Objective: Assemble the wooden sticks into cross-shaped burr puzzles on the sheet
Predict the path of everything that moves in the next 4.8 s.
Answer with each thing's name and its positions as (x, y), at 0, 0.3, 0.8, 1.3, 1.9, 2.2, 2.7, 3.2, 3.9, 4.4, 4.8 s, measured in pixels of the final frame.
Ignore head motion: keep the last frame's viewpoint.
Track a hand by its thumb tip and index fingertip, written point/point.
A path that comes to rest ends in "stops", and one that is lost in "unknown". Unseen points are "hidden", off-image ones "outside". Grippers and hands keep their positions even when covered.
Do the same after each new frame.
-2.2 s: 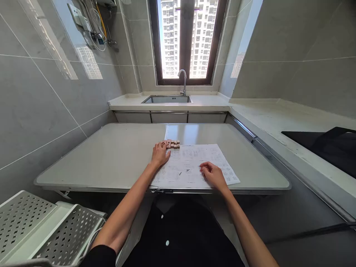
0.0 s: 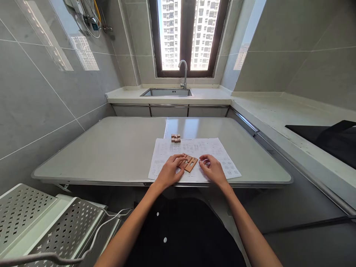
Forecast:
dark wooden piece with a closed slot: (191, 165) (192, 164) (195, 157) (193, 157) (191, 158) (191, 158) (191, 159) (192, 159) (191, 162) (191, 162) (189, 166)
left hand: (183, 166)/(188, 160) (181, 161)/(178, 161) (180, 156)/(180, 162) (179, 157)/(176, 163) (178, 156)/(176, 163) (178, 156)/(176, 163) (178, 156)/(175, 163) (177, 156)/(176, 163) (177, 157)/(175, 164) (177, 157)/(176, 164) (180, 159)/(177, 167)
right hand: (200, 162)/(199, 160) (186, 169)/(193, 156) (192, 163)/(198, 151) (191, 167)/(196, 150) (190, 170)/(194, 150) (191, 170)/(194, 151) (190, 171)/(194, 151) (191, 171)/(194, 151) (190, 174)/(194, 151) (190, 174)/(190, 151) (189, 176)/(187, 153)

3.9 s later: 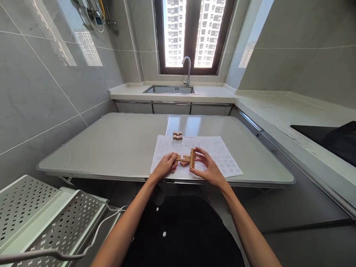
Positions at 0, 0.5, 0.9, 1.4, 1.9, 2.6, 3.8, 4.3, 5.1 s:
dark wooden piece with a closed slot: (192, 159) (192, 159) (190, 162) (185, 162) (182, 160) (180, 160) (178, 155) stops
dark notched wooden piece: (185, 164) (185, 164) hidden hidden hidden hidden (190, 161) (196, 158) (196, 157)
right hand: (191, 170)/(195, 148) (191, 171)/(192, 148) (190, 173)/(189, 150) (185, 173)/(184, 151) (181, 172)/(181, 149) (180, 170)/(178, 149) (187, 164)/(192, 149) (191, 164)/(195, 150) (196, 161)/(198, 158)

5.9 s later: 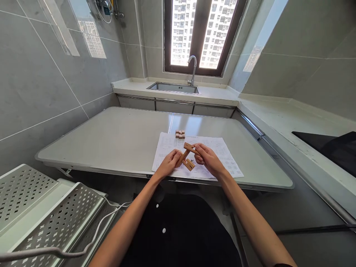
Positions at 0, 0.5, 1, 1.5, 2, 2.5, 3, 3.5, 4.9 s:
dark wooden piece with a closed slot: (183, 157) (182, 160) (180, 160) (179, 157) (175, 156) (182, 155) (222, 141) stops
dark notched wooden piece: (188, 164) (186, 168) (186, 167) (183, 167) (176, 166) (177, 164) (219, 147) hidden (221, 145)
dark notched wooden piece: (190, 148) (187, 156) (183, 158) (182, 158) (176, 158) (179, 159) (220, 143) (219, 141) (223, 142)
left hand: (182, 152)/(182, 159) (183, 154)/(184, 160) (181, 152)/(181, 158) (180, 151)/(180, 157) (175, 148)/(177, 154) (174, 145)/(179, 153) (169, 145)/(173, 147) (170, 145)/(173, 147) (171, 147)/(173, 147)
right hand: (196, 146)/(193, 148) (191, 149)/(190, 154) (186, 155)/(186, 157) (185, 156)/(186, 158) (179, 157)/(181, 160) (185, 156)/(188, 162) (223, 142)/(227, 144) (223, 139)/(224, 140) (194, 148)/(192, 146)

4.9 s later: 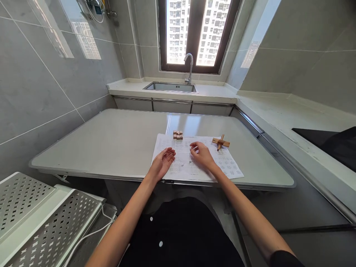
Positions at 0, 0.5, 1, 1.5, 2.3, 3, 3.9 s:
light notched wooden stick: hidden hidden hidden (178, 136) (182, 137) (196, 151) (181, 158)
light notched wooden stick: hidden hidden hidden (178, 149) (178, 151) (178, 149) (181, 165)
left hand: (168, 149)/(170, 149) (168, 149)/(170, 149) (168, 149)/(170, 149) (168, 149)/(171, 149) (169, 149)/(171, 150) (183, 158)/(178, 146) (186, 170)/(181, 155)
right hand: (192, 150)/(190, 147) (175, 141)/(173, 134) (174, 141)/(174, 138) (178, 152)/(177, 151) (182, 139)/(181, 141) (199, 153)/(199, 152) (185, 159)/(184, 158)

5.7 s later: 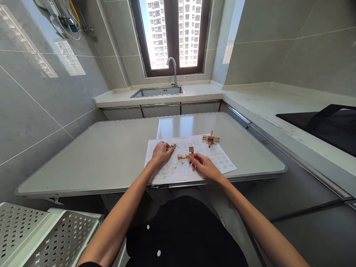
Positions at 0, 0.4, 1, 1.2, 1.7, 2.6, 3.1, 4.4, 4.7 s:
light notched wooden stick: (171, 147) (175, 148) (178, 155) (178, 158) (177, 158) (175, 150) (174, 154) (173, 160) (174, 161)
light notched wooden stick: (191, 151) (189, 151) (187, 149) (186, 149) (185, 152) (183, 147) (177, 151) (172, 159) (173, 158)
left hand: (176, 148)/(171, 151) (176, 146)/(176, 152) (177, 141)/(177, 161) (184, 152)/(181, 164) (179, 157)/(180, 164) (174, 154)/(178, 156) (175, 158)/(178, 154) (177, 165)/(174, 155) (179, 168)/(175, 156)
right hand: (190, 157)/(190, 162) (188, 156)/(183, 155) (185, 159)/(182, 158) (185, 158)/(182, 156) (185, 157)/(181, 155) (182, 150)/(182, 149) (181, 149)/(177, 146) (176, 161)/(177, 158) (177, 161)/(178, 158)

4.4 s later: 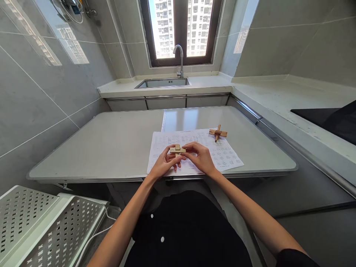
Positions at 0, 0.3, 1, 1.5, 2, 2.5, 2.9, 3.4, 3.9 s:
light notched wooden stick: hidden hidden hidden (190, 150) (189, 148) (189, 149) (187, 151) (187, 153) (184, 158)
left hand: (183, 157)/(179, 147) (184, 161)/(180, 148) (184, 163)/(180, 148) (183, 158)/(177, 148) (183, 157)/(175, 147) (183, 158)/(176, 148) (183, 158)/(176, 147) (182, 159)/(175, 147) (185, 168)/(181, 150)
right hand: (182, 153)/(182, 150) (183, 153)/(183, 150) (184, 153)/(183, 150) (192, 151)/(191, 144) (192, 150)/(191, 149) (192, 151)/(191, 147) (183, 153)/(186, 151) (184, 158)/(187, 148) (186, 159)/(184, 153)

